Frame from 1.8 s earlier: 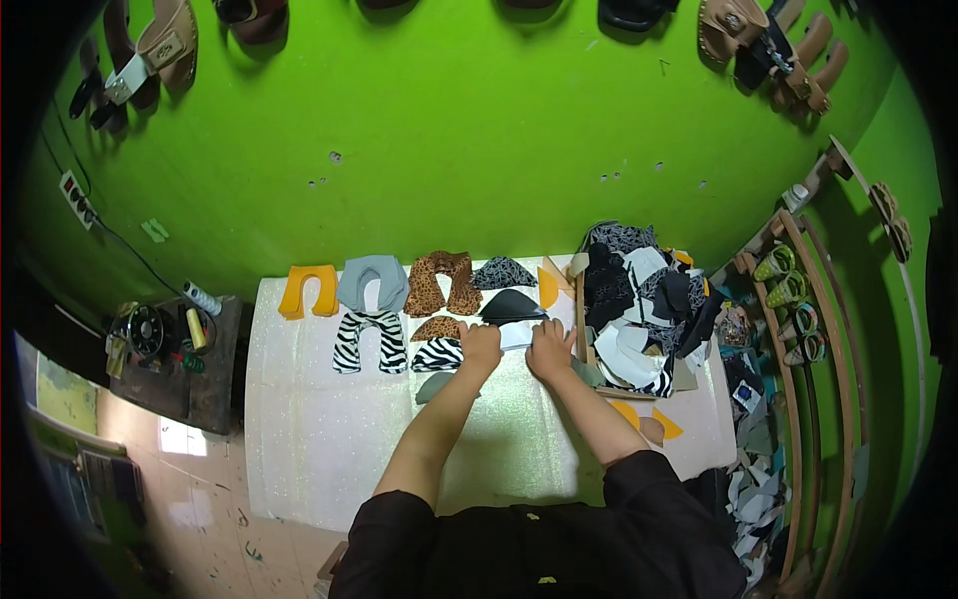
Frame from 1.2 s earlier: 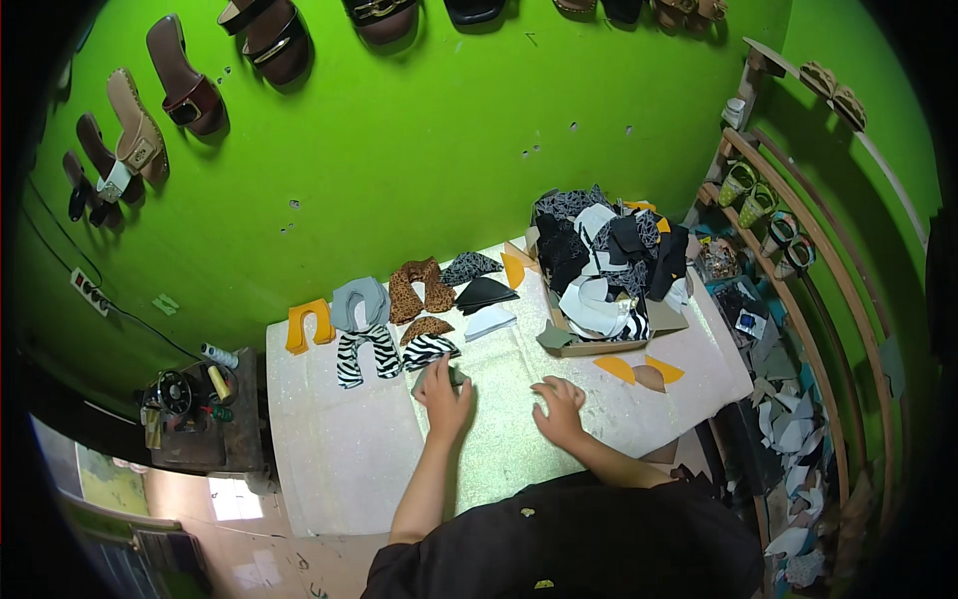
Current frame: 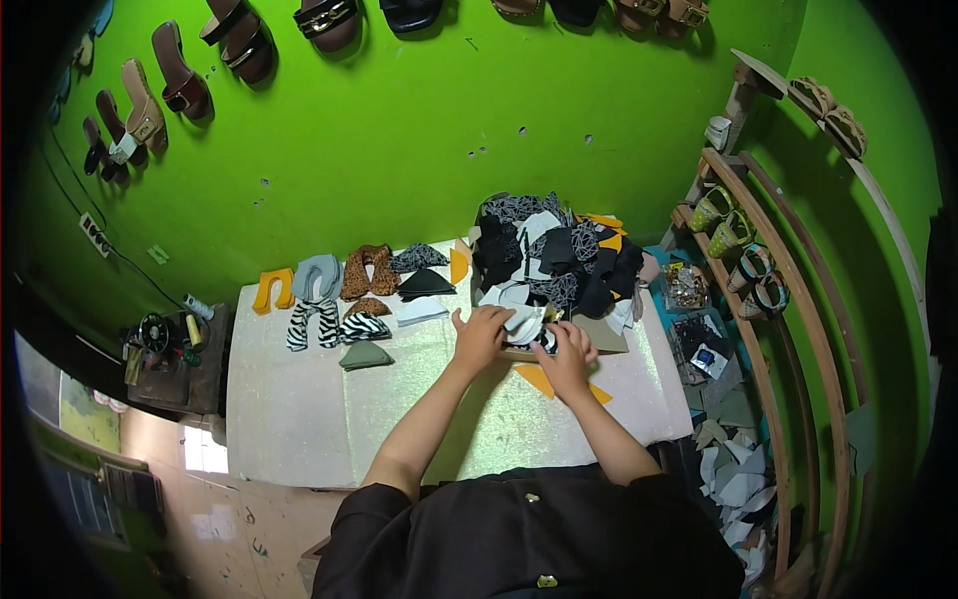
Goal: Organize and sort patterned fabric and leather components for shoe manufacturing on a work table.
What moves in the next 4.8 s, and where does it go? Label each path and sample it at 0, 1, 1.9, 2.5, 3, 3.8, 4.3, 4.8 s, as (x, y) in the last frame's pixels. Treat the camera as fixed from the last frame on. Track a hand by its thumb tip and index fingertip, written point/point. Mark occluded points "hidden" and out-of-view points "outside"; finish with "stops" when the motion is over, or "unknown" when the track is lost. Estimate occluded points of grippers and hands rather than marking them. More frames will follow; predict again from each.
zebra-print U-shaped fabric piece: hidden hidden hidden (528, 364) (485, 392) (480, 398) (472, 398) (468, 405)
bunch of white leather pieces: (522, 320) (541, 317) (509, 325) (509, 335) stops
left hand: (503, 335)/(509, 310) (523, 339)/(520, 320) (507, 369)/(511, 362) (499, 372)/(490, 348) (470, 387)/(469, 381) (477, 419)/(467, 394) (463, 418)/(458, 398) (465, 398)/(454, 373)
right hand: (536, 348)/(547, 337) (552, 322)/(551, 323) (521, 364)/(514, 337) (551, 351)/(554, 335) (526, 401)/(530, 363) (510, 420)/(504, 398) (496, 416)/(492, 390) (527, 305)/(523, 297)

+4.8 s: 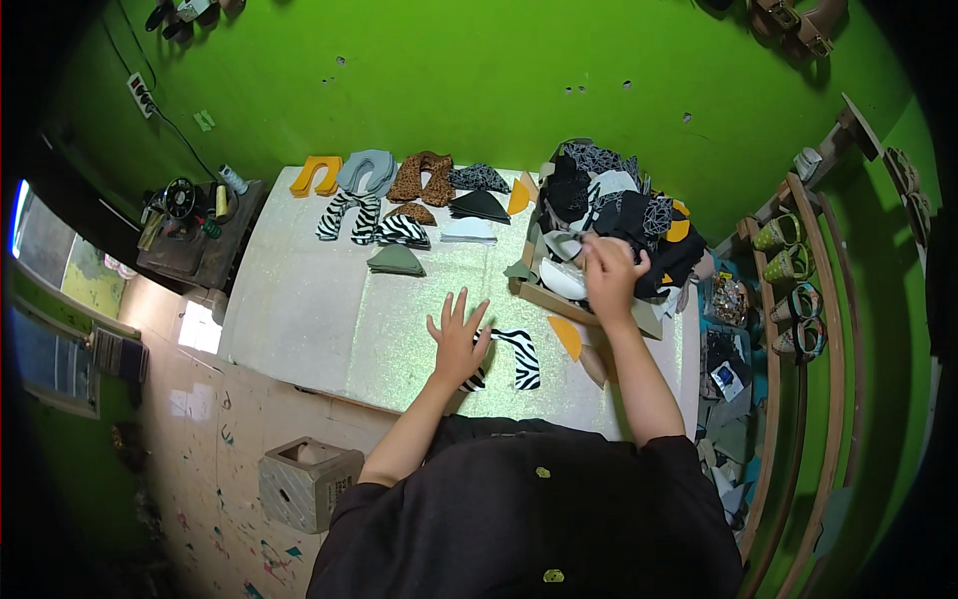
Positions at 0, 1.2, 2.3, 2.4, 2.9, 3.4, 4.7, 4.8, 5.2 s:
zebra-print U-shaped fabric piece: (506, 337) (504, 334) (558, 350) (558, 350) (558, 350) (558, 350) (505, 337) (503, 337) (489, 348)
zebra-print U-shaped fabric piece: hidden hidden (541, 206) (530, 202) (568, 328) (532, 318) (503, 335) (503, 335) (489, 346)
left hand: (488, 333)/(486, 304) (480, 360)/(466, 332) (528, 188)/(533, 185) (518, 187)/(526, 180) (563, 332)/(579, 302) (498, 320)/(490, 284) (488, 369)/(465, 347) (487, 368)/(464, 344) (474, 362)/(461, 345)
right hand: (587, 255)/(584, 245) (529, 384)/(538, 385) (566, 349)/(569, 336) (565, 344)/(570, 328) (552, 345)/(581, 313) (579, 334)/(579, 327) (513, 382)/(538, 361) (514, 382)/(539, 359) (503, 388)/(514, 371)

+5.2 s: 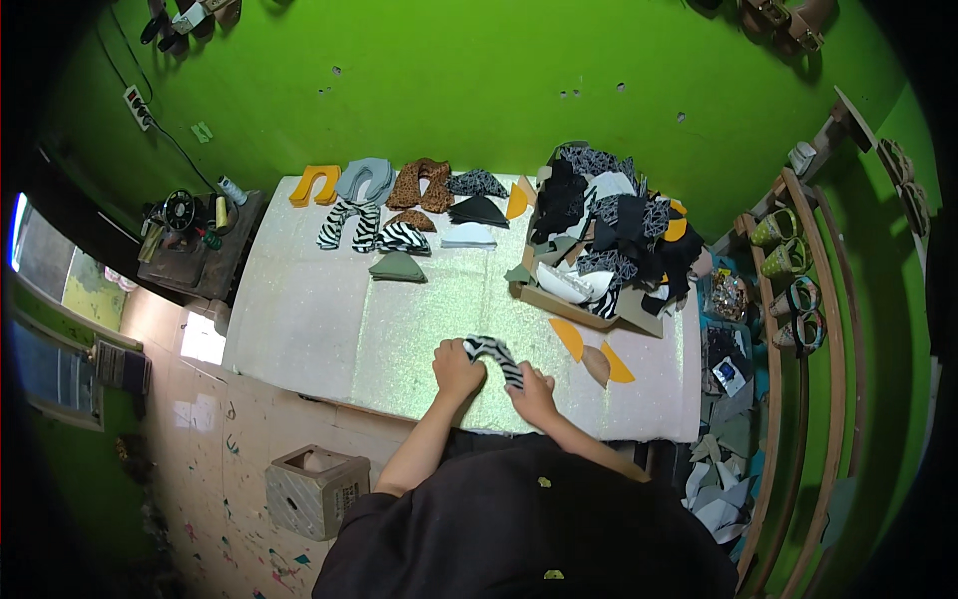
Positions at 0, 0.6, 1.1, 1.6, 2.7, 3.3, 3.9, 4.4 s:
zebra-print U-shaped fabric piece: (493, 350) (419, 311) (319, 234) (357, 207) stops
zebra-print U-shaped fabric piece: (493, 349) (437, 314) (342, 239) (369, 211) (357, 209) stops
left hand: (478, 365)/(465, 348) (424, 341)/(403, 315) (334, 270)/(314, 242) (359, 233)/(349, 211) (376, 306)/(366, 290) (478, 342)/(482, 319) (539, 259)/(544, 245) (544, 258)/(550, 250)
right hand: (507, 390)/(518, 373) (469, 351)/(472, 336) (362, 277)/(366, 265) (376, 246)/(388, 226) (437, 321)/(443, 304) (548, 273)/(546, 258) (590, 228)/(593, 218) (583, 231)/(592, 221)

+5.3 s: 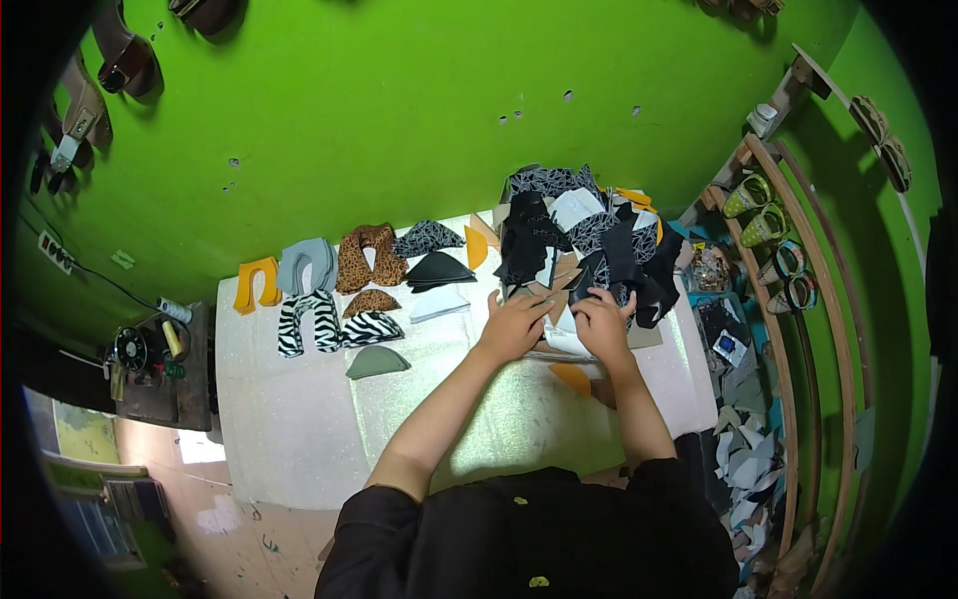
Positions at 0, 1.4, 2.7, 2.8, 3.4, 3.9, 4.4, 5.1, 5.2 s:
left hand: (541, 323)/(552, 303) (540, 307)/(545, 314) (371, 331)/(370, 324) (380, 322)/(378, 312) (424, 294)/(423, 277) (427, 292)/(421, 275) (429, 297)/(418, 273) (463, 350)/(464, 334) (479, 369)/(483, 352)
right hand: (581, 314)/(577, 302) (539, 345)/(543, 334) (470, 273)/(475, 265) (471, 272)/(477, 258) (468, 290)/(470, 267) (466, 287)/(467, 266) (464, 286)/(464, 259) (469, 335)/(466, 321) (490, 354)/(487, 340)

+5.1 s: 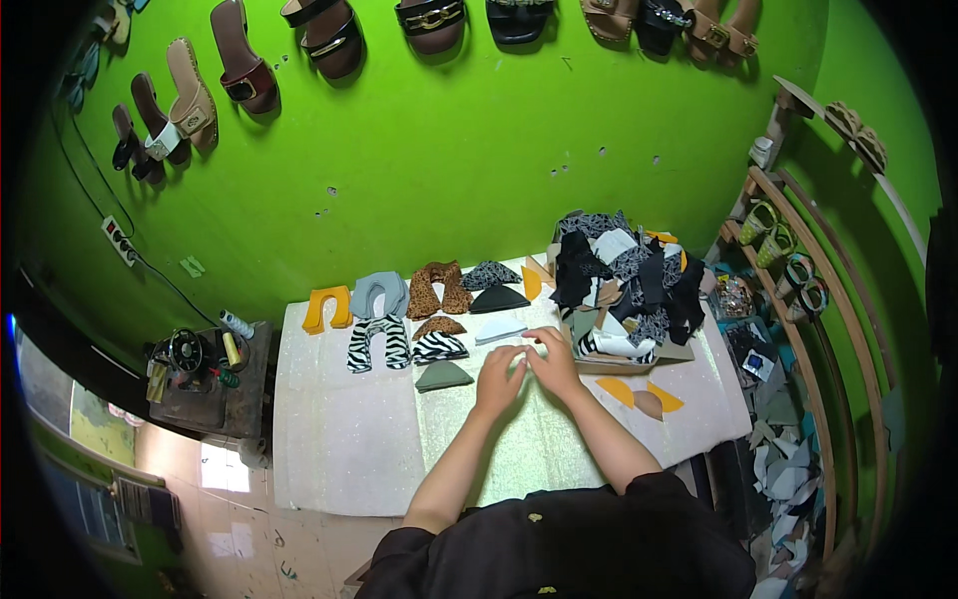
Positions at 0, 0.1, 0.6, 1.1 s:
left hand: (524, 362)/(525, 349) (538, 379)/(542, 364) (567, 399)/(573, 379) (615, 374)/(610, 346)
right hand: (530, 349)/(527, 337) (548, 364)/(545, 353) (623, 364)/(624, 353) (619, 315)/(632, 309)

